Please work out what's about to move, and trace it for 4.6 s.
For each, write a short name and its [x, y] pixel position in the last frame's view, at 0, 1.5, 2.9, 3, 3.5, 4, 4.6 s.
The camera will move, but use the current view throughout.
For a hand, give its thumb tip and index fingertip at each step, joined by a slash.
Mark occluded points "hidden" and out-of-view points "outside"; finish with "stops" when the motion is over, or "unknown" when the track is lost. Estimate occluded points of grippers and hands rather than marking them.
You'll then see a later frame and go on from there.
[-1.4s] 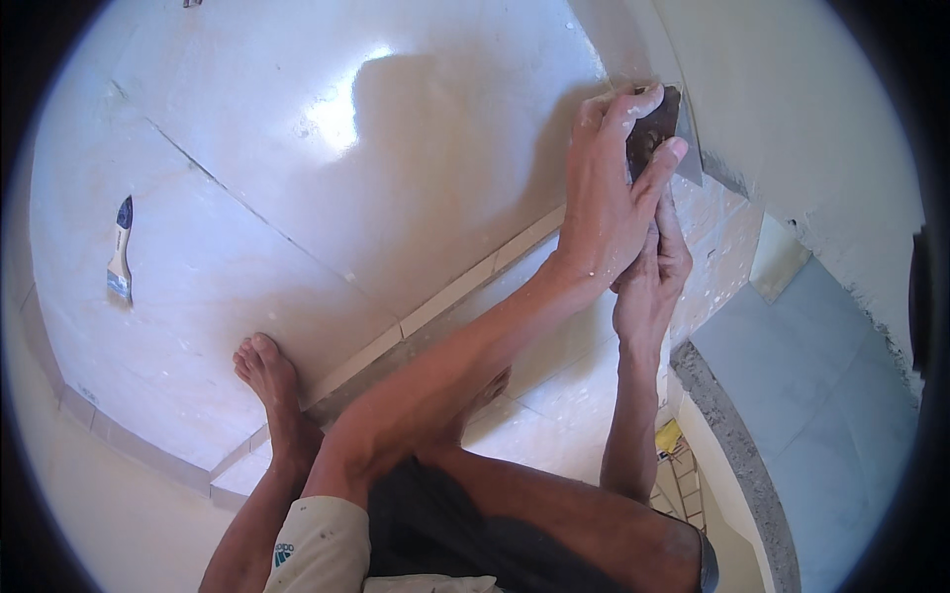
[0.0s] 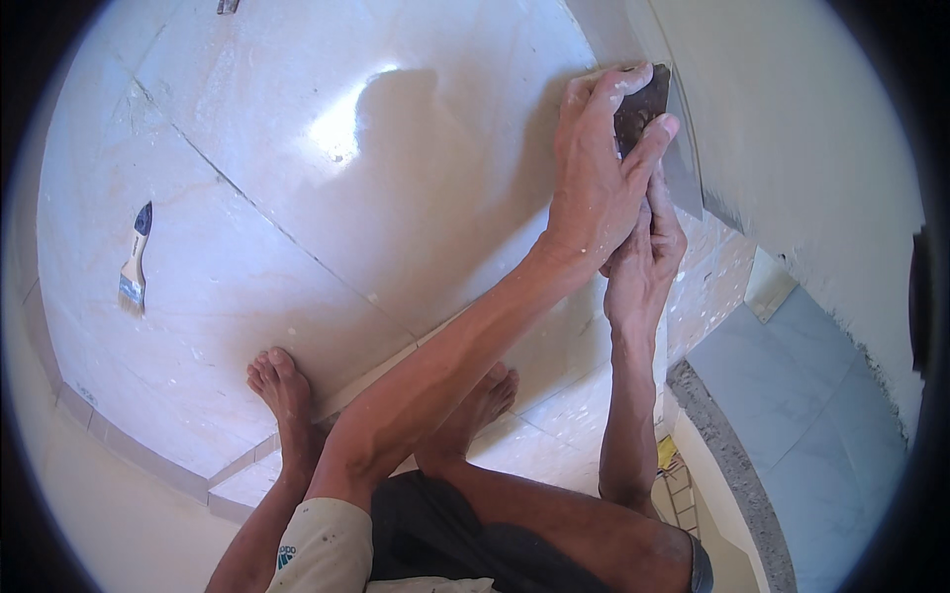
metal scraper with wooden handle: [641, 119] [614, 53] [618, 57] [603, 21] [625, 92] [641, 110] [646, 119]
left hand: [669, 126]/[637, 76] [649, 62]/[612, 23] [650, 60]/[616, 34] [639, 40]/[606, 17] [657, 88]/[618, 46] [669, 120]/[635, 73] [677, 128]/[639, 90]
right hand: [639, 186]/[641, 150] [625, 121]/[621, 85] [626, 121]/[624, 86] [618, 101]/[613, 61] [626, 146]/[630, 106] [647, 184]/[648, 146] [665, 193]/[660, 149]

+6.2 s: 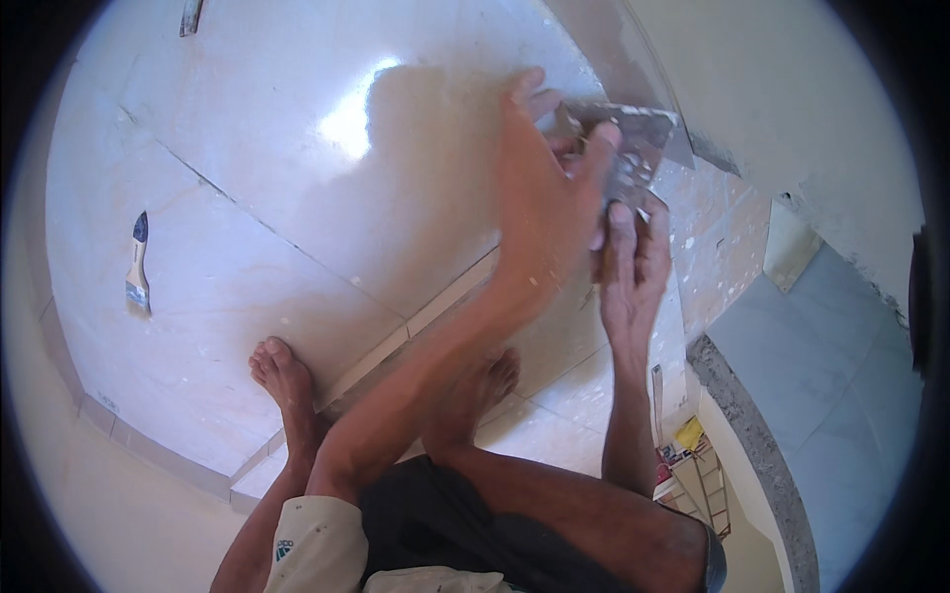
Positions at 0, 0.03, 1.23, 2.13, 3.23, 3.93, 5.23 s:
metal scraper with wooden handle: [629, 156] [633, 159] [654, 165] [640, 130] [612, 108] [604, 67] [515, 269]
left hand: [605, 140]/[555, 86] [612, 146]/[559, 90] [687, 177]/[657, 134] [680, 145]/[646, 105] [675, 130]/[633, 92] [655, 77]/[611, 48] [158, 253]/[141, 249]
right hand: [618, 212]/[612, 194] [628, 216]/[622, 197] [676, 227]/[674, 191] [668, 210]/[661, 171] [662, 201]/[660, 164] [654, 163]/[646, 128] [549, 291]/[553, 254]

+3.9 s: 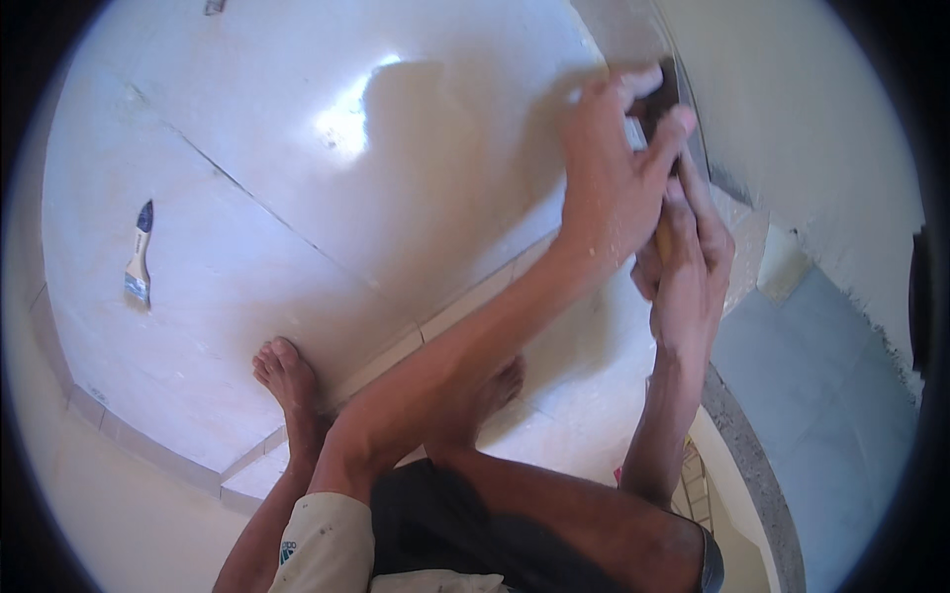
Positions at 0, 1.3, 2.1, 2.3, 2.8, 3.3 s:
metal scraper with wooden handle: [658, 108] [552, 285] [522, 277] stops
left hand: [684, 109]/[642, 74] [163, 241]/[144, 237] outside [601, 33]/[577, 13] [620, 35]/outside [609, 18]/outside
right hand: [675, 189]/[668, 153] [556, 299]/[564, 264] [584, 292]/[593, 262] [589, 294]/[592, 259] [595, 300]/[598, 265] [593, 296]/[596, 258]

